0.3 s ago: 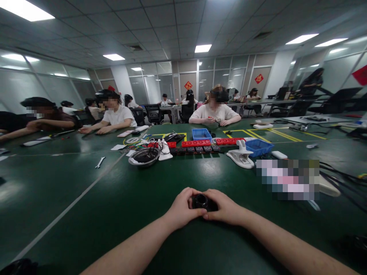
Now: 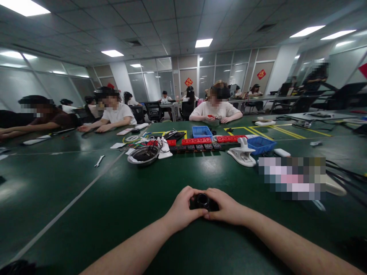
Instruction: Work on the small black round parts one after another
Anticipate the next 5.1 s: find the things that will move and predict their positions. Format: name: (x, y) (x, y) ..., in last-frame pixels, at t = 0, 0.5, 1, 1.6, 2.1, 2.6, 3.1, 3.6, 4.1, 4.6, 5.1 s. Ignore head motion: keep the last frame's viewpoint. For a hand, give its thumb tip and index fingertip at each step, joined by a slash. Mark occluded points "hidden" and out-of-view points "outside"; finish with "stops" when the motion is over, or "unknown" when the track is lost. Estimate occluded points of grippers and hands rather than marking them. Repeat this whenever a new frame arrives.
right hand: (206, 219)/(199, 199) (207, 216)/(202, 203) (207, 218)/(204, 206) (204, 220)/(199, 201) (209, 217)/(204, 207) (207, 218)/(206, 205) (203, 216)/(201, 200) (209, 216)/(204, 207) (204, 218)/(207, 203) (199, 212)/(202, 199) (209, 214)/(202, 205)

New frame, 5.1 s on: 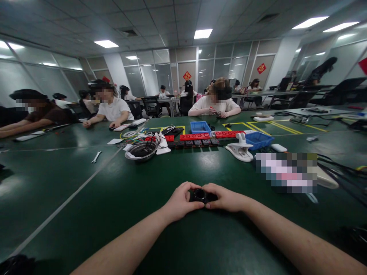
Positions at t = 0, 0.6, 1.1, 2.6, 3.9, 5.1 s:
right hand: (207, 208)/(200, 199) (205, 213)/(206, 199) (197, 211)/(199, 192) (198, 210)/(198, 193) (198, 203)/(203, 194) (201, 211)/(202, 199)

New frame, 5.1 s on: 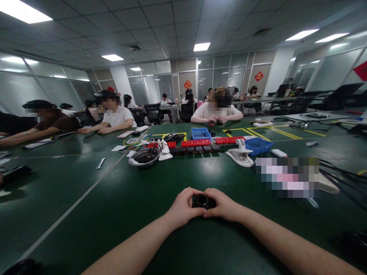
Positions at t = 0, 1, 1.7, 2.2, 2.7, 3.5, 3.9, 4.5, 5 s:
black round threaded fitting: (201, 200) (201, 199) (199, 194) (199, 198) (200, 197) (197, 202) (177, 200) (73, 272) outside
black plastic ring nut: (208, 202) (208, 202) (203, 198) (205, 200) (204, 201) (210, 193) (210, 195) stops
left hand: (206, 212)/(203, 196) (205, 211)/(203, 195) (204, 204)/(199, 192) (204, 208)/(202, 193) (202, 211)/(199, 200) (205, 212)/(199, 200) (183, 212)/(176, 197) outside/(80, 263) outside/(92, 240)
right hand: (203, 216)/(203, 204) (207, 215)/(200, 204) (200, 205)/(204, 200) (202, 204)/(206, 200) (197, 209)/(196, 193) (208, 198)/(205, 181) (208, 201)/(204, 187) stops

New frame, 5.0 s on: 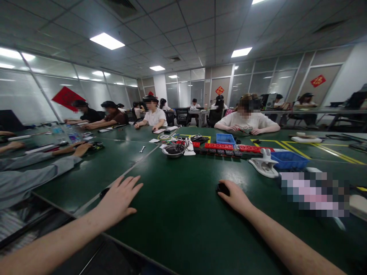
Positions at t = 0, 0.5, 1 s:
black plastic ring nut: (223, 189) (219, 194) (205, 192)
left hand: (134, 208)/(144, 186) (214, 207)/(211, 182) (210, 200)/(212, 189)

